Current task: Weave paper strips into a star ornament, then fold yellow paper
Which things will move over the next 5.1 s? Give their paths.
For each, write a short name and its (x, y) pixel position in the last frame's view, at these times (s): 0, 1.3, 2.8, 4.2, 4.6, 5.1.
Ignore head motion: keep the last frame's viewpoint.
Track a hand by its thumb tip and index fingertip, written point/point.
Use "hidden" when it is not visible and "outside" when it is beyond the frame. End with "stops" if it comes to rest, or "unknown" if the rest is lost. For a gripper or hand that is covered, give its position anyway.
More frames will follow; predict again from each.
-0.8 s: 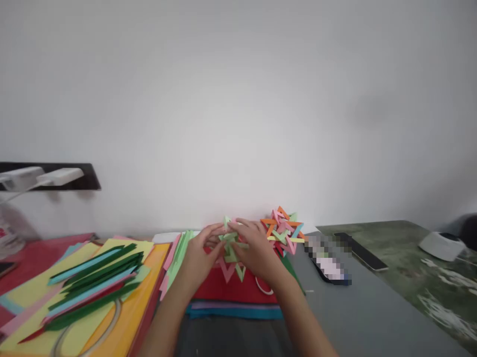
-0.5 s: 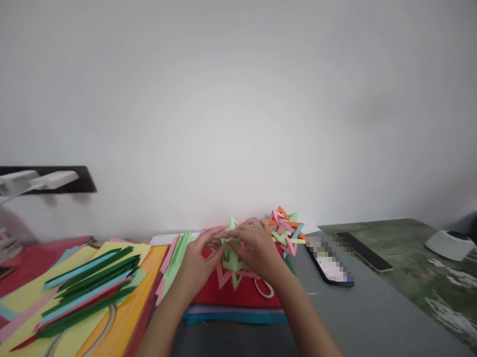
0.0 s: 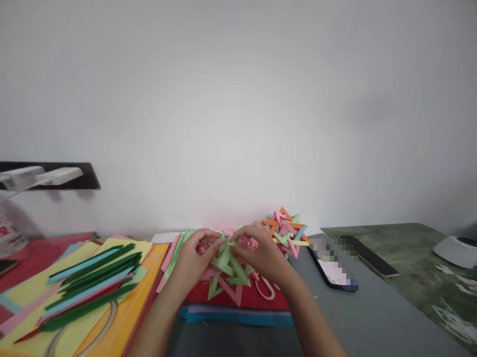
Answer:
left hand: (222, 239)/(221, 241) (233, 246)/(227, 256) (234, 247)/(225, 263) (235, 247)/(232, 257) stops

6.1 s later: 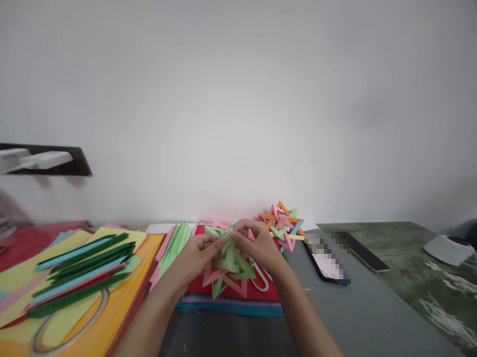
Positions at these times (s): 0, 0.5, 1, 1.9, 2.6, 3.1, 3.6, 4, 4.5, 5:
left hand: (232, 237)/(225, 249) (231, 237)/(226, 248) (232, 236)/(225, 248) (233, 238)/(226, 247) (225, 237)/(227, 242) (219, 234)/(221, 236) (229, 241)/(221, 228) (222, 243)/(221, 234) (221, 239)/(219, 239) (225, 239)/(227, 239)
right hand: (232, 234)/(233, 238) (232, 235)/(233, 238) (231, 233)/(234, 243) (231, 232)/(234, 242) (234, 230)/(235, 234) (232, 235)/(229, 238) (235, 236)/(230, 227) (230, 239)/(222, 233) stops

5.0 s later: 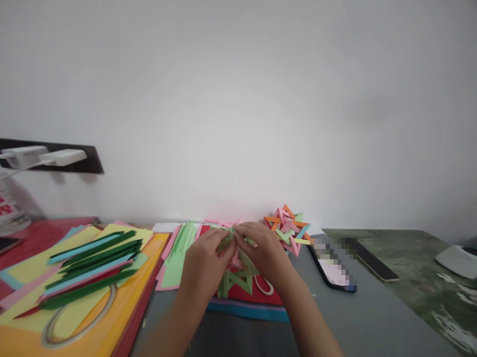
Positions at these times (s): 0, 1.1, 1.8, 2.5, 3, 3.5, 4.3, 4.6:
left hand: (233, 240)/(235, 240) (234, 240)/(237, 237) (235, 238)/(233, 228) (234, 239)/(236, 232) stops

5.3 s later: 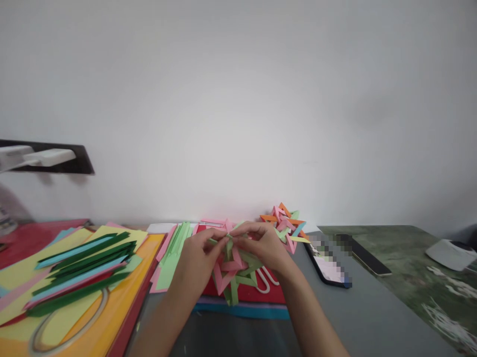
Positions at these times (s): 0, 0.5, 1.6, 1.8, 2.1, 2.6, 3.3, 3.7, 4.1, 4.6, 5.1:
left hand: (228, 239)/(231, 236) (226, 238)/(226, 236) (231, 234)/(230, 244) (228, 229)/(219, 256) (231, 231)/(224, 256) stops
right hand: (235, 240)/(230, 237) (235, 233)/(231, 229) (233, 233)/(226, 230) (235, 231)/(229, 229) (234, 233)/(228, 230) stops

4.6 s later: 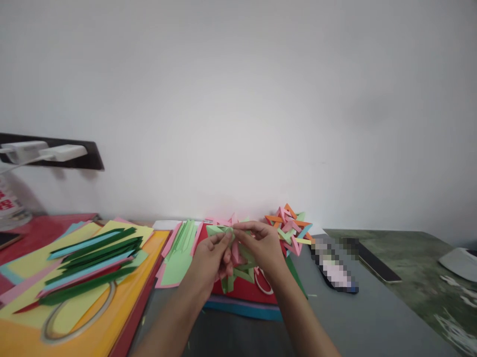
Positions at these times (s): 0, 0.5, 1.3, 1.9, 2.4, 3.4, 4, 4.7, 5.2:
left hand: (237, 231)/(229, 251) (235, 228)/(230, 252) (235, 235)/(228, 235) (232, 238)/(233, 237) (234, 238)/(237, 236) (228, 236)/(233, 231) (228, 237)/(231, 234) (229, 235)/(234, 232) (229, 231)/(233, 231)

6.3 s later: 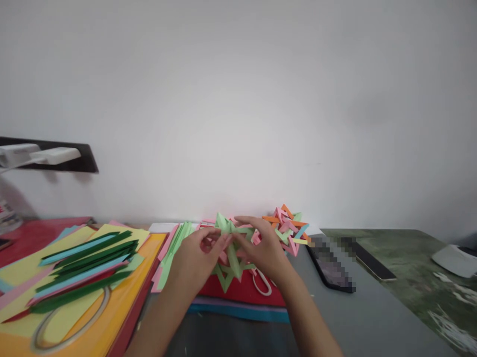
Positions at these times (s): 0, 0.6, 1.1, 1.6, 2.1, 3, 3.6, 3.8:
green and pink woven paper star: (231, 252) (228, 257) (229, 259) (231, 261) stops
left hand: (226, 235)/(223, 234) (232, 235)/(231, 249) (230, 232)/(218, 257) (230, 233)/(216, 257) (232, 234)/(222, 255) (234, 234)/(227, 257) stops
right hand: (240, 233)/(236, 220) (234, 237)/(223, 228) (234, 236)/(222, 226) (232, 239)/(219, 228) (233, 236)/(230, 234) stops

